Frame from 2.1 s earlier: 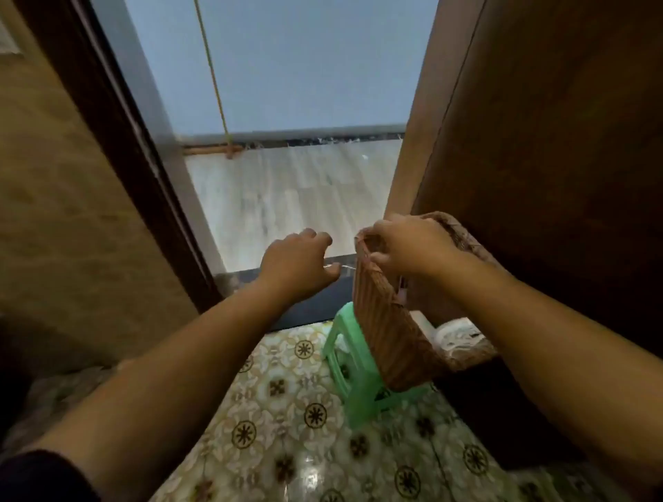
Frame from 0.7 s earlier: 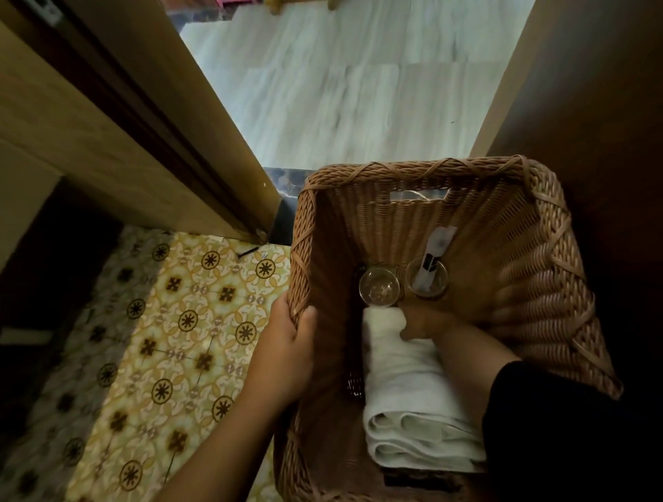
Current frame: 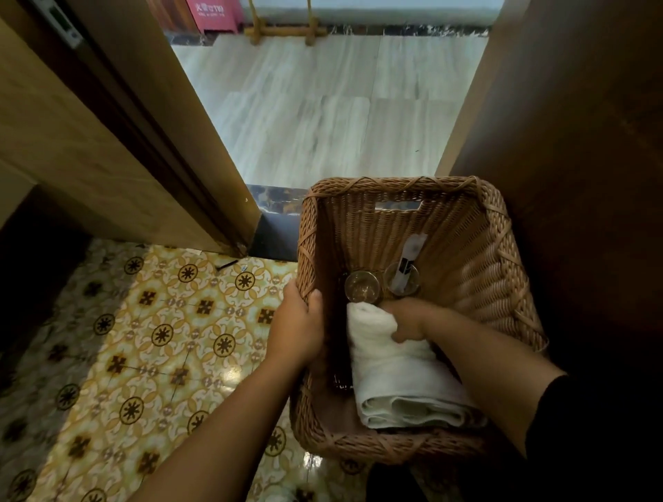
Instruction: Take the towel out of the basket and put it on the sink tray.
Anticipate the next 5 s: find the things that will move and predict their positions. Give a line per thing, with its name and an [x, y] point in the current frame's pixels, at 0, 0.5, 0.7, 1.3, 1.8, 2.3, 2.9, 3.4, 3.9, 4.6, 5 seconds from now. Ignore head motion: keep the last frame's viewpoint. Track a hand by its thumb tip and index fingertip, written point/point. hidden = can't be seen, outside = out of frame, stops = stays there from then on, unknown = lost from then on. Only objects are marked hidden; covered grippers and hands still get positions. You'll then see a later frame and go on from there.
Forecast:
white folded towel: [399, 371] [396, 354] [407, 353] hidden outside outside outside outside outside outside outside
left hand: [316, 288]/[306, 279] [316, 293]/[302, 278] [317, 288]/[301, 271] outside outside outside outside outside outside outside outside
right hand: [395, 340]/[384, 317] [444, 321]/[449, 289] [474, 385]/[480, 337] unknown

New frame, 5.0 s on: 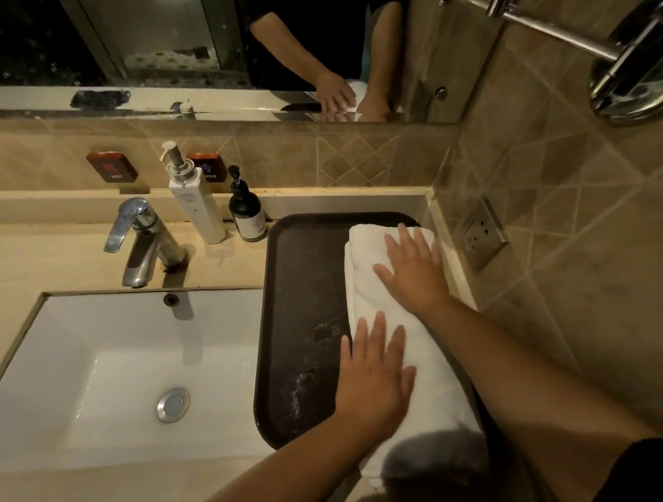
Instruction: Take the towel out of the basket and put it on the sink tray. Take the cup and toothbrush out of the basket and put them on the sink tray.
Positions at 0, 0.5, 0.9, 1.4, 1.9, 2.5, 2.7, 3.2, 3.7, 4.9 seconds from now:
white folded towel: [414, 342] [408, 346] [398, 337] stops
left hand: [411, 362]/[397, 321] [403, 377]/[390, 336] [333, 328]/[327, 330] [324, 436]/[328, 383] outside unknown
right hand: [374, 263]/[387, 232] [373, 272]/[383, 252] [375, 313]/[384, 300] [377, 466]/[401, 430] outside unknown

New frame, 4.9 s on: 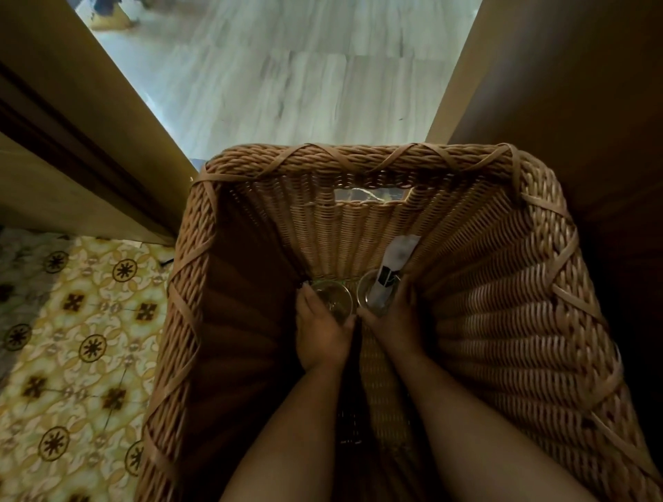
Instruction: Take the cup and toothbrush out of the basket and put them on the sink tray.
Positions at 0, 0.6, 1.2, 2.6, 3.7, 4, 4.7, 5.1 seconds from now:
clear plastic cup: [330, 301] [297, 333] outside outside outside outside outside outside
clear plastic cup: [379, 293] [403, 328] outside outside outside outside stops
toothbrush in white wrapper: [391, 271] [420, 269] outside outside outside outside outside outside
left hand: [356, 313]/[302, 283] [345, 370]/[242, 268] outside outside outside outside outside outside
right hand: [356, 308]/[405, 273] [364, 376]/[448, 273] outside outside outside outside outside outside

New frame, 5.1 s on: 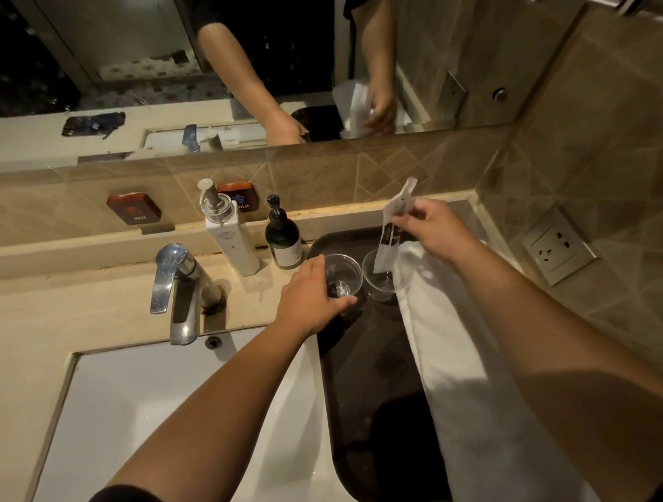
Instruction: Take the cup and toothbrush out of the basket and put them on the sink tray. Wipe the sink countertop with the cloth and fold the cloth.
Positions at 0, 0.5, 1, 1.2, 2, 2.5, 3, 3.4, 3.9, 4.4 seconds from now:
toothbrush in white wrapper: [394, 228] [392, 385] [377, 412] [375, 405] [367, 417] [367, 417] [367, 417] hidden hidden hidden
left hand: [354, 296]/[321, 254] [386, 393]/[387, 399] [371, 414]/[366, 391] [370, 425]/[369, 407] [339, 394]/[331, 379] [252, 465]/[232, 402] outside/[27, 496] outside outside outside
right hand: [389, 217]/[389, 217] [386, 345]/[394, 360] [380, 373]/[380, 367] [376, 365]/[381, 355] [369, 374]/[373, 351] [288, 457]/[305, 389] outside/[139, 444] outside outside outside

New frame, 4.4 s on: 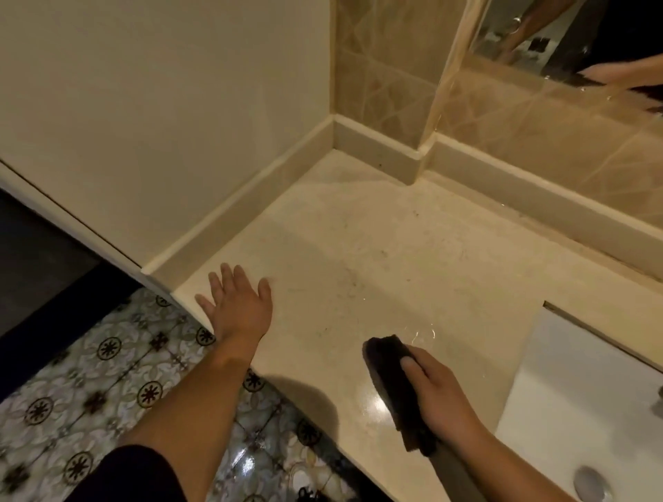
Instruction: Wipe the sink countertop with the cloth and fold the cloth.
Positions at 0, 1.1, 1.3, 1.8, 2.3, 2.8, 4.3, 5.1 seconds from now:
dark cleaning cloth: [398, 391] [363, 295] [333, 380] [299, 442] [515, 234] [424, 311] [519, 269] [327, 469]
right hand: [403, 360]/[389, 349] [346, 309]/[340, 286] [315, 399]/[301, 368] [304, 406]/[288, 394] [522, 213]/[513, 216] [409, 323]/[408, 302] [508, 277]/[511, 260] [314, 488]/[308, 453]

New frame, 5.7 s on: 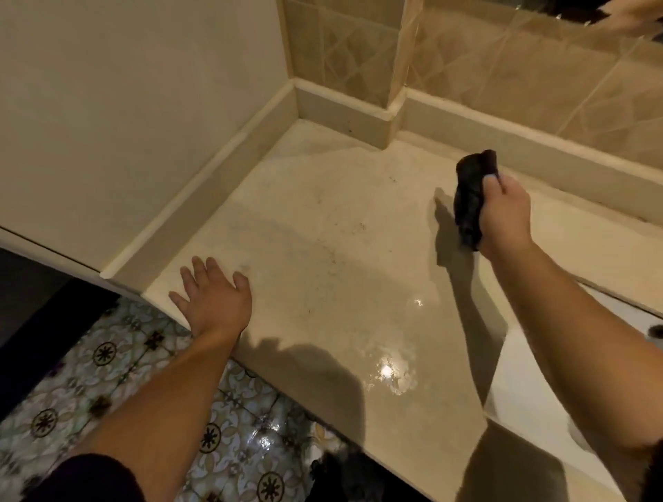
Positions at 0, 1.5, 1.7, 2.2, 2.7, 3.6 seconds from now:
dark cleaning cloth: [473, 197] [319, 436] [339, 421] [418, 375] [386, 332] [374, 350]
left hand: [233, 275]/[206, 262] [265, 277]/[269, 270] [329, 344]/[350, 307] [374, 356]/[377, 351] [342, 329]/[355, 327] [352, 366]/[359, 317]
right hand: [488, 181]/[471, 180] [308, 438]/[298, 400] [345, 400]/[322, 372] [470, 383]/[452, 369] [406, 360]/[407, 354] [380, 362]/[393, 346]

